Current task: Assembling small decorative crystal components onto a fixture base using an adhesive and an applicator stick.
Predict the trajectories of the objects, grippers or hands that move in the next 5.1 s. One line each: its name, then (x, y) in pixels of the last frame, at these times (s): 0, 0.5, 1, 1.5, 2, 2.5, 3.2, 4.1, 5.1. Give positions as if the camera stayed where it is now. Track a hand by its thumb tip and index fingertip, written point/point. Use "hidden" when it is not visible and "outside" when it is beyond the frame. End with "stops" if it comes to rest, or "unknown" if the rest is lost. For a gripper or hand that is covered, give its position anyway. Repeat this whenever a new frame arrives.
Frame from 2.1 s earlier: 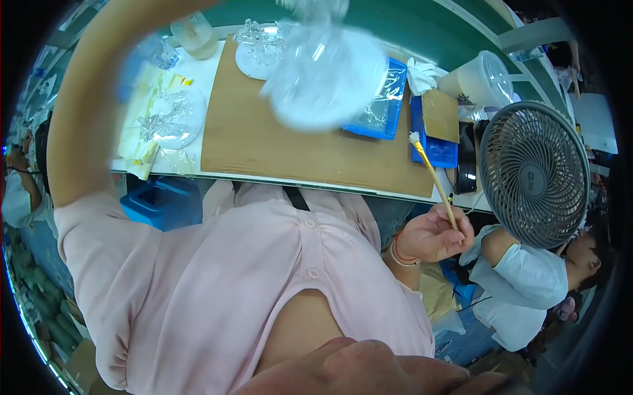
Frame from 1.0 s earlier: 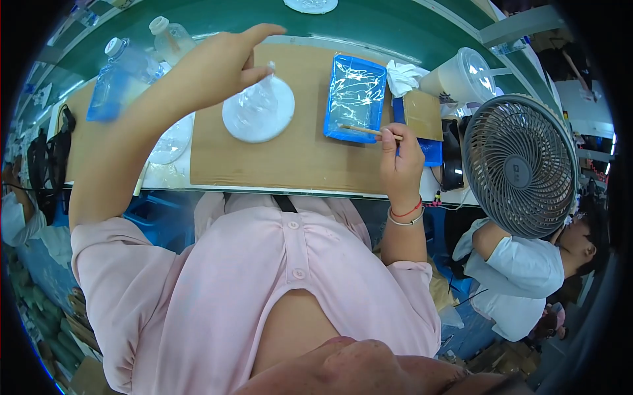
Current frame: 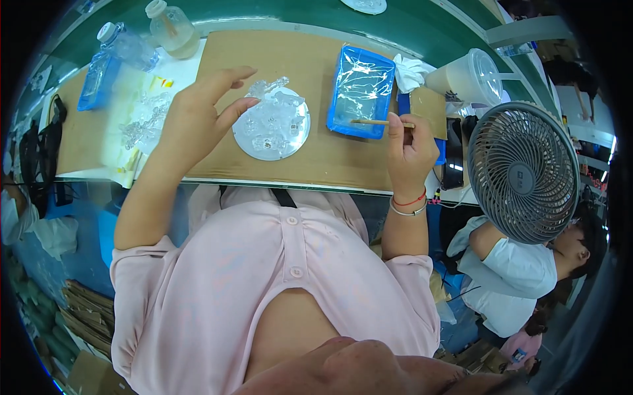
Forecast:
wooden applicator stick: (382, 122) (348, 157) (309, 136) (294, 137) (267, 135) (272, 106) (293, 128) (322, 130) (320, 141)
left hand: (253, 99)/(252, 71) (257, 102)/(252, 80) (249, 107)/(249, 91) (252, 105)/(252, 93) (250, 104)/(254, 91) (254, 98)/(259, 65) (246, 95)/(260, 81) (241, 92)/(249, 79) (241, 92)/(238, 70)
right hand: (393, 116)/(400, 120) (372, 169)/(378, 161) (320, 133)/(323, 135) (310, 140)/(312, 136) (282, 139)/(278, 141) (280, 109)/(278, 106) (306, 133)/(308, 131) (332, 139)/(335, 136) (332, 159)/(332, 156)

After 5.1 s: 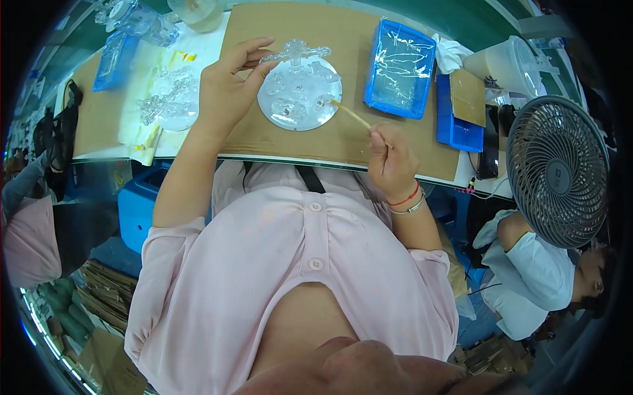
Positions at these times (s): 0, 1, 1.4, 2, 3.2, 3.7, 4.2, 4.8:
clear crystal figurine on round base: (300, 89) (300, 88) (299, 88) (298, 89) (308, 92) (311, 92) (309, 92) (313, 97)
wooden applicator stick: (358, 118) (352, 125) (324, 145) (417, 131) (371, 125) (358, 140) (336, 140) (352, 143)
left hand: (273, 63)/(269, 41) (268, 75)/(262, 61) (274, 83)/(265, 50) (269, 63)/(289, 40) (293, 95)/(289, 70) (297, 98)/(292, 76) (289, 103)/(291, 68) (314, 114)/(300, 102)
right hand: (371, 138)/(371, 134) (367, 144)/(368, 141) (339, 160)/(341, 159) (445, 158)/(444, 152) (390, 134)/(391, 132) (374, 148)/(375, 146) (351, 152)/(350, 150) (371, 155)/(374, 156)

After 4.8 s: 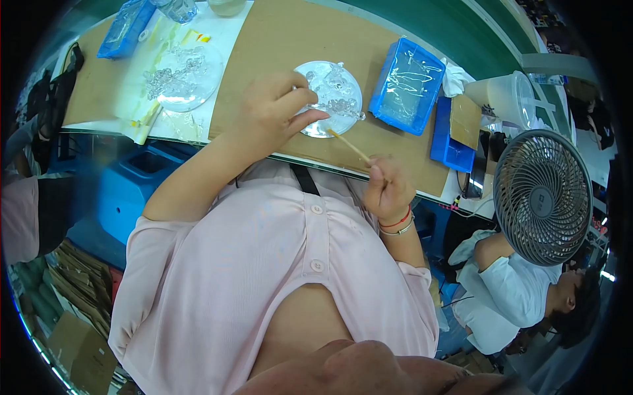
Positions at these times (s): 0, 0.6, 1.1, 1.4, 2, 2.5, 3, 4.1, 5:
clear crystal figurine on round base: (325, 99) (314, 101) (316, 104) (317, 105) (317, 106) (317, 106) outside (450, 14) (450, 14)
clear crystal figurine on round base: hidden hidden (401, 9) (401, 9) (401, 9) (401, 9) (401, 9) outside (313, 100)
wooden applicator stick: (354, 149) (350, 146) (343, 150) (360, 151) (355, 159) (374, 138) (434, 171) (444, 164) (429, 138)
left hand: (323, 115)/(313, 101) (293, 106)/(294, 91) (302, 117)/(298, 108) (313, 122)/(304, 115) (314, 126)/(306, 114) (313, 123)/(313, 115) outside unknown
right hand: (371, 163)/(374, 164) (365, 159)/(365, 158) (351, 165)/(351, 163) (373, 167)/(376, 166) (366, 174)/(368, 174) (390, 152)/(389, 152) (442, 229)/(451, 218) (467, 202)/(464, 187) (451, 151)/(446, 148)

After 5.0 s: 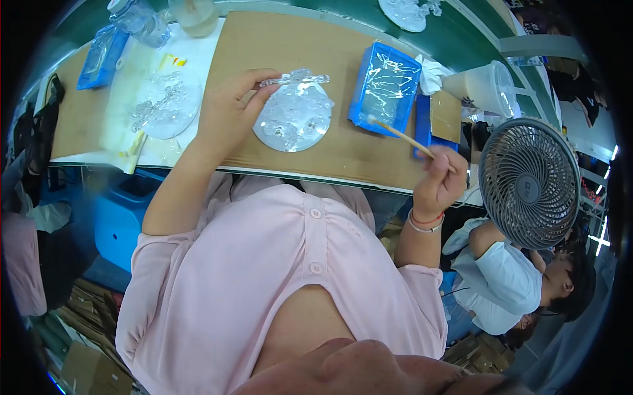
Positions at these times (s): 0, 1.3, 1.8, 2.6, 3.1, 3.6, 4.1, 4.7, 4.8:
clear crystal figurine on round base: (293, 112) (297, 115) (301, 115) (303, 115) (305, 115) (301, 115) (296, 115) (294, 113) (291, 112)
wooden applicator stick: (409, 141) (321, 136) (312, 136) (298, 119) (283, 124) (311, 99) (324, 122) (358, 113) (358, 118)
right hand: (432, 152)/(426, 148) (340, 142)/(343, 140) (329, 152)/(331, 147) (315, 114)/(317, 114) (284, 145)/(290, 145) (313, 98)/(322, 97) (332, 125)/(337, 126) (371, 109)/(373, 111) (373, 119)/(373, 120)

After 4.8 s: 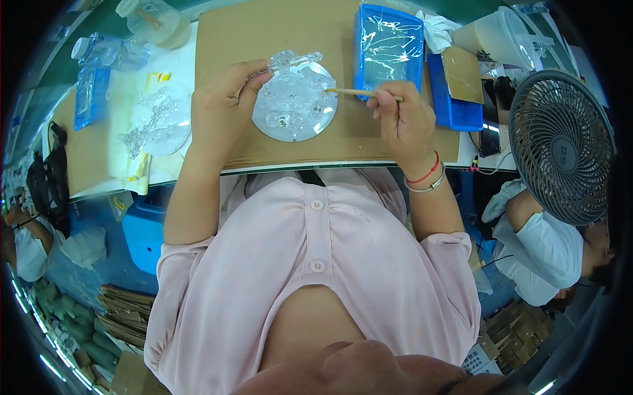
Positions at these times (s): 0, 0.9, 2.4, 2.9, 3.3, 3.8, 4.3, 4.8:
wooden applicator stick: (362, 93) (355, 127) (406, 121) (346, 122) (355, 133) (355, 131) (360, 127) (338, 140)
left hand: (265, 77)/(264, 66) (263, 73)/(257, 63) (242, 100)/(235, 85) (250, 115)/(256, 51) (249, 119)/(269, 55) (268, 133)/(266, 75) (280, 133)/(262, 79) (291, 128)/(259, 83)
right hand: (379, 90)/(380, 91) (366, 143)/(372, 138) (433, 136)/(433, 128) (361, 126)/(365, 125) (375, 132)/(376, 133) (376, 137)/(375, 138) (380, 137)/(379, 138) (357, 156)/(357, 154)

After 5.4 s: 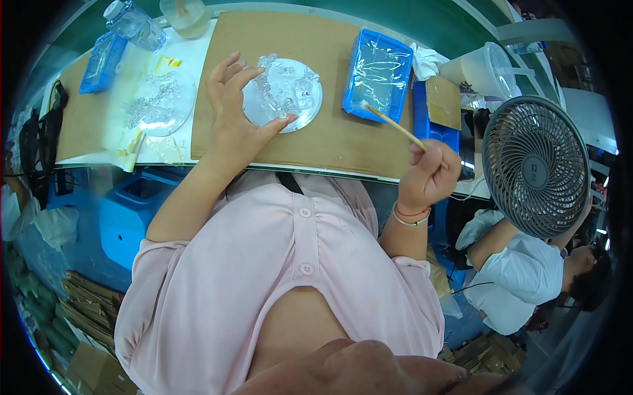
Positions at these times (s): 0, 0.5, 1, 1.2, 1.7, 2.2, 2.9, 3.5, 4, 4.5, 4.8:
wooden applicator stick: (402, 130) (390, 116) (344, 130) (342, 129) (340, 134) (330, 140) (321, 137) (393, 120) (355, 132) (342, 110) (342, 113)
left hand: (290, 117)/(262, 66) (285, 121)/(264, 61) (291, 125)/(266, 63) (271, 109)/(254, 60) (263, 99)/(260, 74) (262, 104)/(259, 89) (271, 117)/(268, 106) (290, 111)/(280, 100) (268, 102)/(267, 90) (270, 104)/(267, 95) (270, 105)/(269, 98)
right hand: (432, 149)/(428, 142) (411, 120)/(410, 118) (363, 138)/(363, 135) (358, 135)/(358, 136) (355, 134)/(358, 134) (348, 145)/(349, 143) (335, 149)/(338, 149) (417, 127)/(416, 127) (375, 142)/(377, 140) (356, 114)/(358, 116) (361, 117)/(361, 120)

